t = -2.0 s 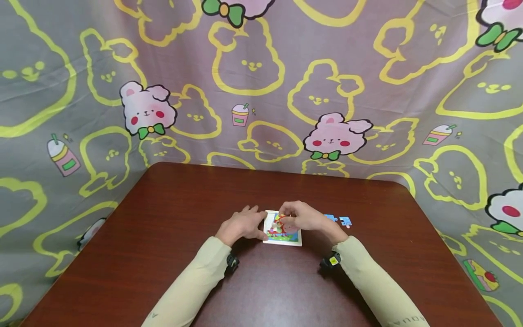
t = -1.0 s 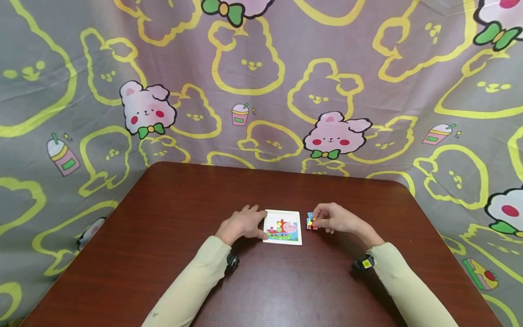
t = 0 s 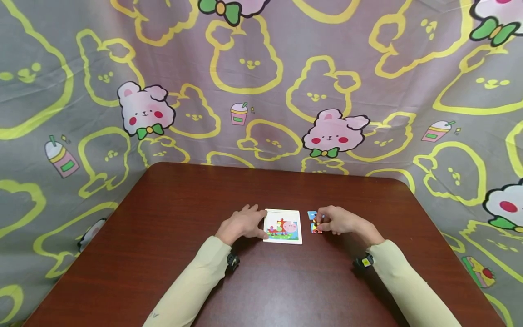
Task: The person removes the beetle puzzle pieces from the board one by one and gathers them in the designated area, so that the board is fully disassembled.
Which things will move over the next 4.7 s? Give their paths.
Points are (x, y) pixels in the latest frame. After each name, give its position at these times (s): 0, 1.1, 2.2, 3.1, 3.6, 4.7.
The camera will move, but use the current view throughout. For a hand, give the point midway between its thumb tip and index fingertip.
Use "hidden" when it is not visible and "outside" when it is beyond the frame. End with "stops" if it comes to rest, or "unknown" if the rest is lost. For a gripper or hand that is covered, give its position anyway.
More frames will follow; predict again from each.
red and yellow striped puzzle piece: (282, 225) (282, 225) (282, 223) (283, 222) (281, 219) (306, 211)
right hand: (319, 227) (294, 217) (286, 226) (285, 224) (283, 222) (308, 211)

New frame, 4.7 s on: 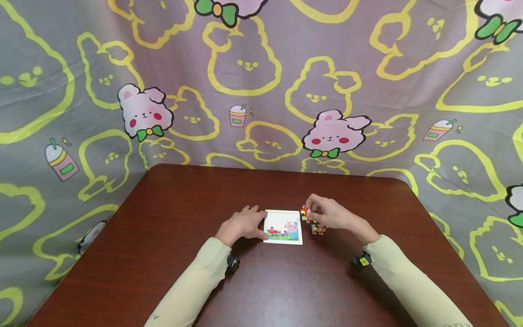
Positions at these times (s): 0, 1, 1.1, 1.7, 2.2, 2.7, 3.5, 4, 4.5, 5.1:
red and yellow striped puzzle piece: (305, 213) (330, 223) (332, 225) (334, 230) stops
right hand: (307, 214) (333, 222) (334, 224) (337, 228) (325, 220) (309, 212) (298, 218) (295, 228) stops

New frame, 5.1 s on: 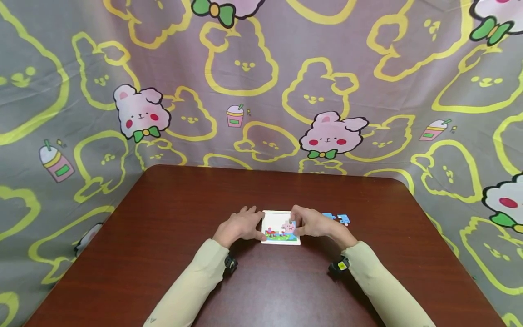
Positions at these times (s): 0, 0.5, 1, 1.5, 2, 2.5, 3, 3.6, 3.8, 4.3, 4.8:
pink puzzle piece: (289, 226) (289, 226) (293, 224) (307, 221) (326, 226) (338, 227) (341, 230) (347, 234) stops
right hand: (293, 228) (291, 232) (293, 227) (310, 224) (328, 227) (341, 226) (345, 228) (349, 232) (350, 229) (348, 227) (329, 220)

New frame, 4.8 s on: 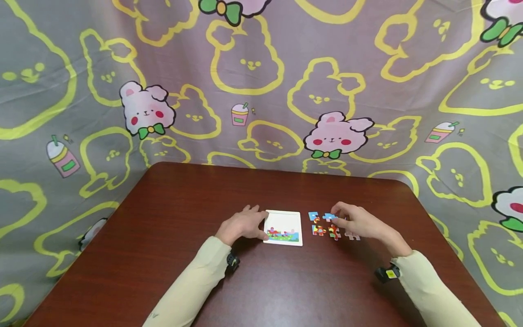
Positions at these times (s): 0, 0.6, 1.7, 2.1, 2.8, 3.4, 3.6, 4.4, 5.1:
green and red corner puzzle piece: (272, 234) (272, 234) (272, 234) (272, 234) (272, 233) (272, 234) (272, 233) (274, 229) (296, 225)
right hand: (332, 220) (305, 222) (279, 231) (275, 236) (276, 235) (276, 235) (276, 235) (276, 229) (296, 223)

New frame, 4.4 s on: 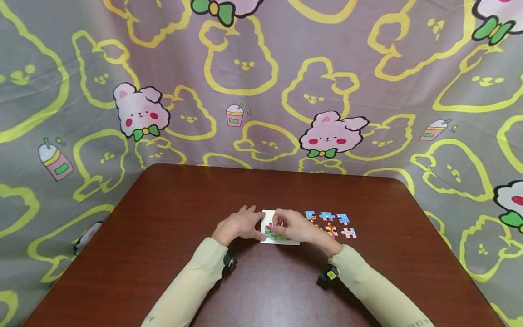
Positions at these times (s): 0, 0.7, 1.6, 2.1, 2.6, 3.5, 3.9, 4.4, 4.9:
green and red corner puzzle piece: (270, 230) (293, 225) (315, 245) stops
right hand: (273, 229) (293, 223) (313, 241) (314, 242) (312, 243) (290, 229) (283, 233) (283, 239) (283, 238)

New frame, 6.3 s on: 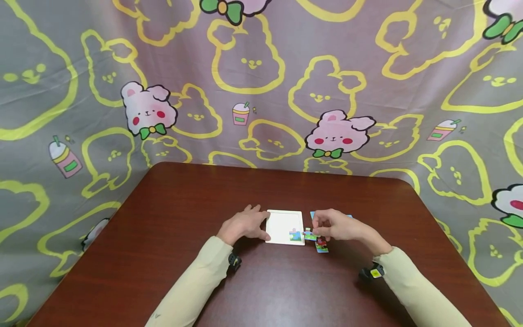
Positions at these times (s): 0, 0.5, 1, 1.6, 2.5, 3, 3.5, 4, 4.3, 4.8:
green and blue edge puzzle piece: (310, 235) (330, 245) (341, 251) stops
blue, green and pink corner puzzle piece: (295, 235) (295, 235) (295, 235) (295, 235) (295, 235) (295, 235) (296, 235) (294, 232) (299, 229) (319, 230)
right hand: (315, 234) (334, 242) (344, 247) (343, 247) (310, 231) (301, 236) (298, 237) (297, 231) (303, 227) (322, 229)

